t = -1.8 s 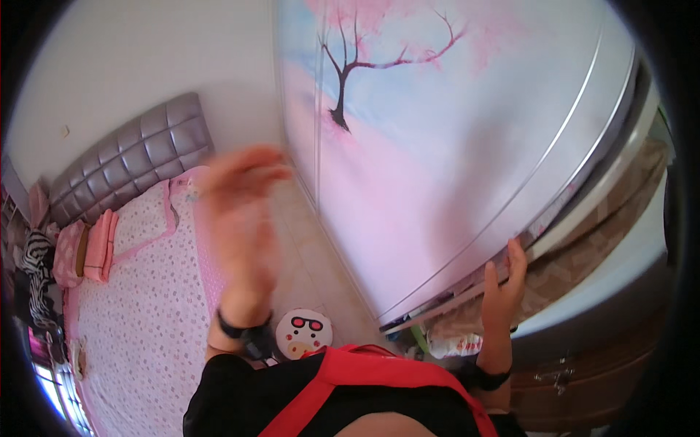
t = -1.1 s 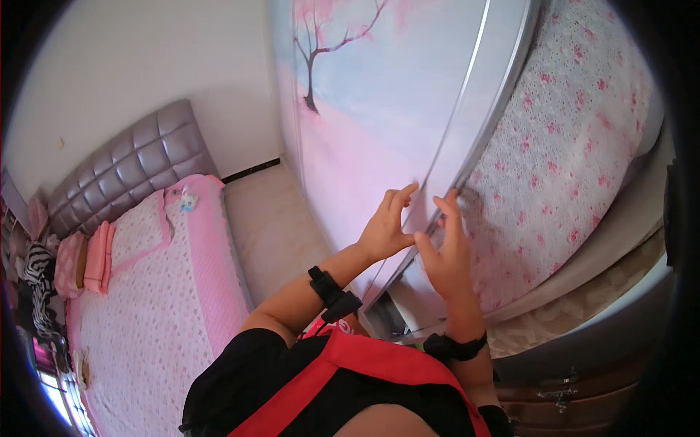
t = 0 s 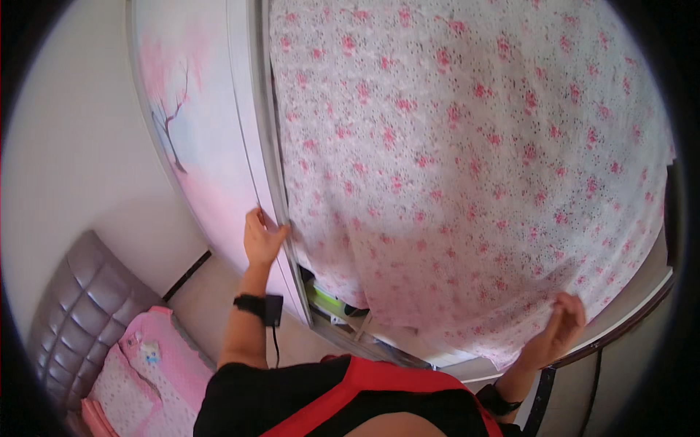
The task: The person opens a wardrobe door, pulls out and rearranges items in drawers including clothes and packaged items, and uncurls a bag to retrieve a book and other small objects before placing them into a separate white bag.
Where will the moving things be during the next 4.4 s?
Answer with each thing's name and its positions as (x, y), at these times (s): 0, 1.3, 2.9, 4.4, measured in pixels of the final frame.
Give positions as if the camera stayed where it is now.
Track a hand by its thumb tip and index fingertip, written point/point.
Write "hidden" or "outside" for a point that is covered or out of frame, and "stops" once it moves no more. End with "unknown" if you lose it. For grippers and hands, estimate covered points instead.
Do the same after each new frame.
sliding wardrobe door with tree print: (213, 137) (228, 223) stops
floral curtain: (459, 175) (438, 232) (264, 24) (357, 255)
left hand: (283, 224)/(259, 210) (401, 244)/(391, 178) (273, 20)/(275, 4) (337, 411)/(335, 401)
right hand: (553, 304)/(566, 294) (481, 227)/(483, 217) (501, 317)/(514, 286) (371, 372)/(367, 370)

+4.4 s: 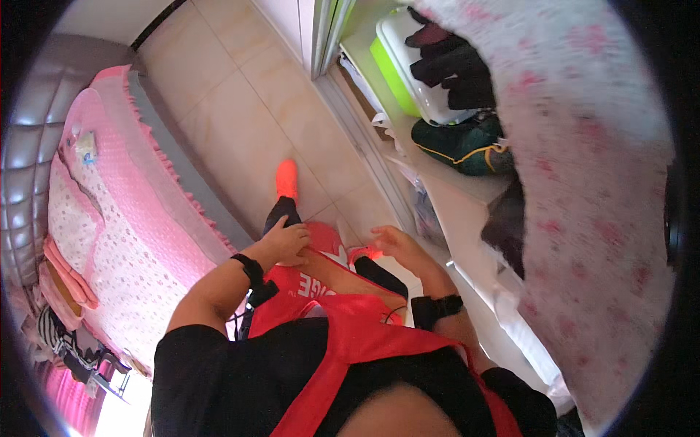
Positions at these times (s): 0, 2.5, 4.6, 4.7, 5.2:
lower wooden drawer: hidden (431, 379) (436, 196) (437, 199) (429, 221)
left hand: (304, 257)/(308, 238) (227, 408)/(235, 416) (381, 269)/(391, 269) (384, 260)/(396, 261) (415, 218)/(439, 220)
right hand: (376, 241)/(371, 230) outside (428, 232)/(432, 231) (427, 233)/(431, 231) (441, 271)/(460, 274)

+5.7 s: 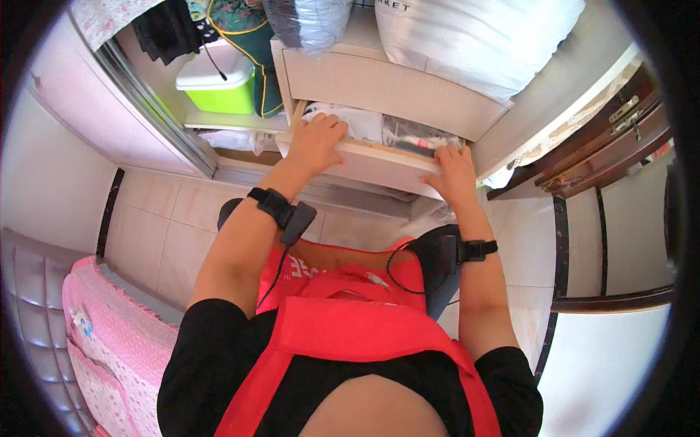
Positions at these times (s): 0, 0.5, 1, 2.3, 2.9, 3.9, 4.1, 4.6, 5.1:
lower wooden drawer: (377, 169) (358, 230) (356, 241) (352, 240) (377, 151) stops
left hand: (339, 156)/(340, 133) (320, 223)/(323, 200) (320, 237)/(321, 216) (331, 232)/(354, 215) (350, 158)/(358, 147) (288, 201)/(289, 195) (287, 194)/(290, 188) (327, 121)/(333, 102) (372, 91)/(370, 62)
right hand: (428, 176)/(440, 160) (418, 243)/(432, 227) (415, 255)/(425, 241) (402, 254)/(391, 228) (383, 156)/(383, 137) (398, 103)/(392, 101) (396, 107)/(391, 105) (397, 126)/(390, 121) (444, 109)/(454, 87)

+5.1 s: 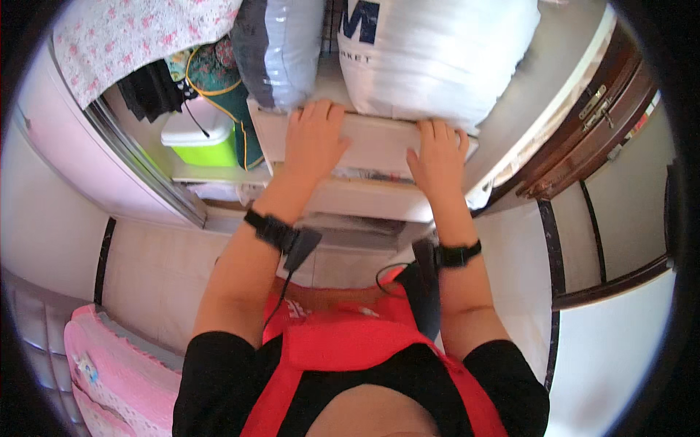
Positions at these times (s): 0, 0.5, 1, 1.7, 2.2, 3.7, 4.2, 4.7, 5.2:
upper wooden drawer: (372, 144) (375, 142) (375, 155) (360, 251) (358, 269) (352, 283) stops
large clear bag of assorted socks: hidden hidden hidden (410, 198) (410, 198) (427, 217) (489, 118) (283, 90) (232, 115)
left hand: (347, 137)/(343, 110) (340, 127)/(340, 105) (340, 137)/(332, 120) (318, 249)/(309, 229) (316, 271)/(305, 253) (306, 247)/(311, 214) (412, 178)/(382, 127) (260, 128)/(243, 87) (215, 177)/(173, 141)
right hand: (417, 145)/(424, 122) (415, 127)/(423, 117) (410, 145)/(424, 134) (417, 257)/(436, 243) (416, 280)/(434, 264) (461, 186)/(473, 161) (539, 109)/(538, 104) (486, 219)/(491, 171) (451, 252)/(449, 231)

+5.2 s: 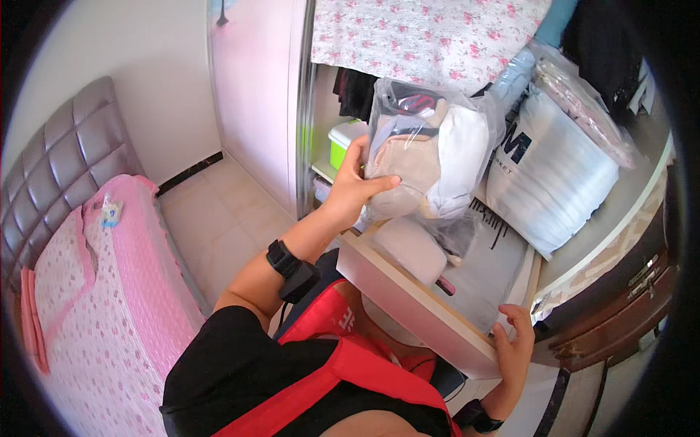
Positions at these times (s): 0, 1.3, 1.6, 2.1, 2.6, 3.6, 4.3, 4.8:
large clear bag of assorted socks: (429, 153) (334, 150) (305, 151) (287, 169) (278, 175) (398, 191) (244, 156) (237, 167)
small bag of white folded cloth: (413, 249) (413, 249) (413, 249) (402, 244) (470, 259) hidden (335, 168) (308, 176)
clear bag of gray and beige garments: (454, 232) (454, 232) (454, 232) (454, 232) (454, 232) (454, 232) (454, 232) (507, 211)
left hand: (398, 179)/(378, 138) (277, 165)/(299, 158) (253, 184)/(274, 175) (249, 196)/(269, 186) (238, 205)/(256, 194) (345, 193)/(378, 185) (272, 175)/(301, 163) (249, 199)/(281, 182)
right hand: (498, 327)/(504, 309) (492, 331)/(498, 316) (497, 325)/(498, 301) (411, 275)/(419, 227) (494, 255)/(482, 235) (438, 183)/(427, 176) (439, 242)/(437, 202) (526, 221)/(517, 208)

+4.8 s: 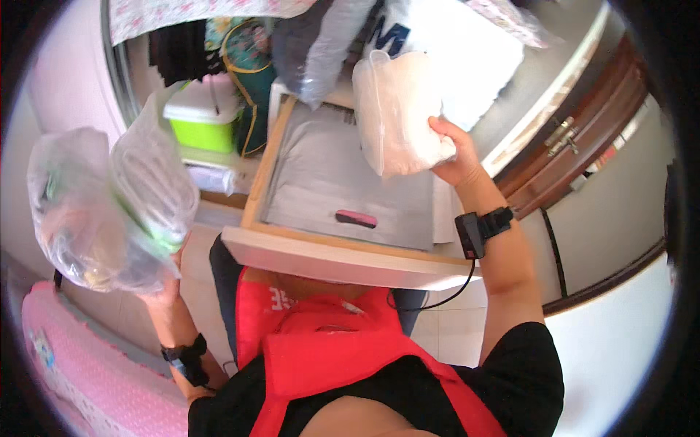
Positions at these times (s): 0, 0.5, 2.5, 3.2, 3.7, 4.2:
large clear bag of assorted socks: (87, 219) (106, 195) (103, 231) (106, 218) (94, 240) (99, 233)
small bag of white folded cloth: (155, 180) (178, 167) (182, 194) (178, 182) (156, 200) (157, 197)
clear bag of gray and beige garments: (399, 113) (458, 127) (377, 201) (364, 235) (465, 117) (492, 97)
flat gray shopping bag: (345, 180) (345, 180) (345, 180) (352, 177) (417, 143) (432, 134)
left hand: (114, 250)/(132, 207) (123, 222)/(147, 192) (135, 238)/(153, 208) (129, 228)/(155, 182) (136, 223)/(160, 191) (137, 221)/(161, 191)
right hand: (428, 118)/(408, 105) (491, 128)/(461, 122) (389, 193)/(369, 170) (375, 223)/(355, 221) (456, 65)/(437, 63) (480, 60)/(465, 59)

